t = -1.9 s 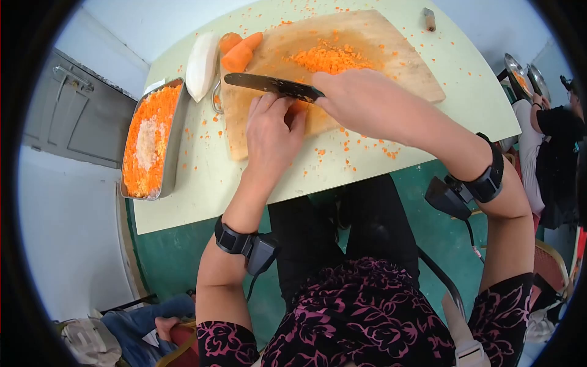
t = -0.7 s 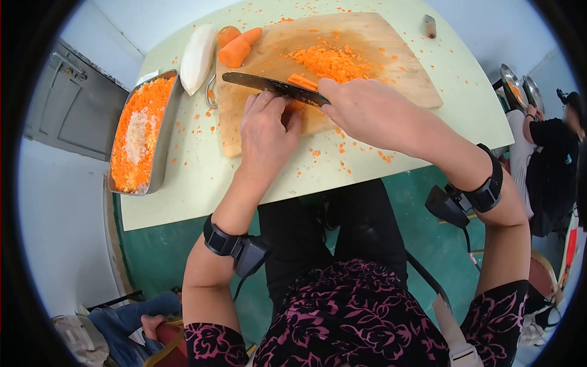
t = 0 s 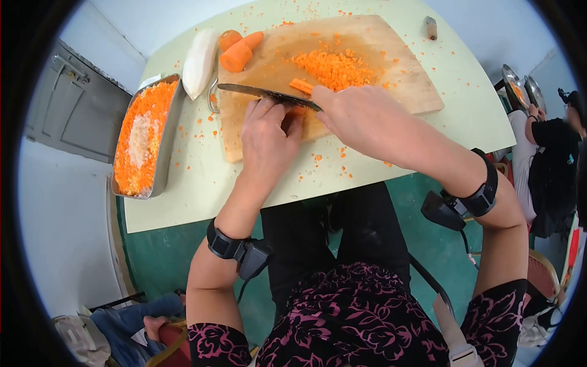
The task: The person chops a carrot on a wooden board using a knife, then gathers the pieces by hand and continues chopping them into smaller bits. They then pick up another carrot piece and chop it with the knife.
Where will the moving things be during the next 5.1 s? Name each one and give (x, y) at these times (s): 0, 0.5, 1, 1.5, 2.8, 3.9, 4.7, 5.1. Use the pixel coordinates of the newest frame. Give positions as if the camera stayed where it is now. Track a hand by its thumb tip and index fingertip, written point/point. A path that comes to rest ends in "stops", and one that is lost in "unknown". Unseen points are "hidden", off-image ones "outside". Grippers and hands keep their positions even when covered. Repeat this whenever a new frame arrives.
black kitchen knife: (283, 97) (272, 86) (282, 97) (274, 93) (283, 102) (281, 101) (277, 100) (268, 103)
right hand: (335, 114)/(337, 109) (301, 98)/(313, 90) (331, 111)/(334, 108) (312, 107)/(325, 99) (340, 119)/(342, 113) (335, 115)/(338, 112) (317, 119)/(331, 108) (310, 119)/(322, 113)

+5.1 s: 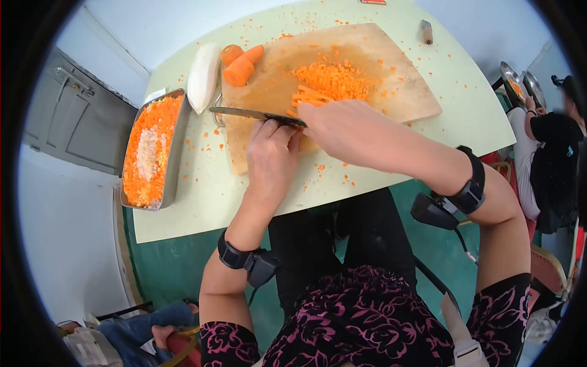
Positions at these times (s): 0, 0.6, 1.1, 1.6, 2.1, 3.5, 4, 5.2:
black kitchen knife: (271, 117) (277, 108) (287, 108) (280, 116) (291, 83) (373, 64) (369, 66) (364, 70)
bunch of carrot strips: (295, 128) (291, 134) (289, 135) (290, 138) (294, 129) (330, 114) (332, 111) (327, 110)
left hand: (293, 134)/(293, 129) (289, 136)/(287, 131) (290, 135)/(290, 130) (289, 137)/(293, 131) (293, 134)/(294, 129) (304, 95)/(305, 81) (303, 117)/(316, 94) (297, 114)/(290, 98)
right hand: (311, 131)/(322, 125) (307, 124)/(324, 116) (313, 128)/(332, 126) (314, 137)/(325, 132) (307, 98)/(320, 105) (381, 75)/(380, 90) (378, 77)/(377, 92) (371, 84)/(367, 96)

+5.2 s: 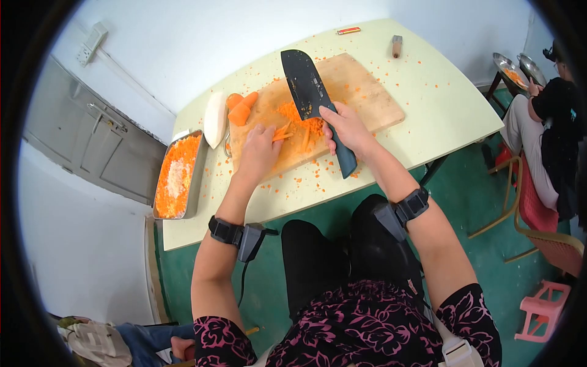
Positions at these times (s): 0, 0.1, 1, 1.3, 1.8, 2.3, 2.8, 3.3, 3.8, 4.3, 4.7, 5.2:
black kitchen knife: (314, 99) (313, 99) (313, 100) (311, 100) (311, 100) (311, 100) (310, 99) (310, 100) (309, 101) (309, 100) (318, 97) (330, 94)
bunch of carrot strips: (281, 134) (280, 136) (278, 132) (272, 141) (272, 141) (270, 139) (276, 133) stops
left hand: (279, 141)/(274, 131) (280, 142)/(273, 131) (281, 131)/(279, 122) (284, 127)/(284, 125) (269, 110)/(271, 111) (268, 133)/(268, 131) (286, 130)/(283, 124) (270, 108)/(269, 108) (271, 126)/(269, 126) (285, 120)/(280, 121) (264, 126)/(263, 123) (272, 124)/(272, 123)

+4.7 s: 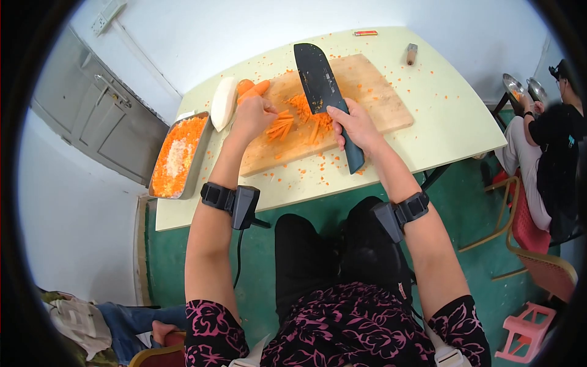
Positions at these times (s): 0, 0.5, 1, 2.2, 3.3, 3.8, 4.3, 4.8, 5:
black kitchen knife: (333, 91) (345, 90) (341, 95) (342, 100) (344, 100) (343, 101) (344, 101) (345, 104) (341, 99)
left hand: (274, 114)/(272, 111) (281, 114)/(281, 113) (283, 134)/(279, 122) (285, 126)/(280, 113) (275, 120)/(271, 119) (308, 134)/(306, 132) (275, 120)/(274, 119) (282, 130)/(275, 117) (283, 134)/(276, 120)

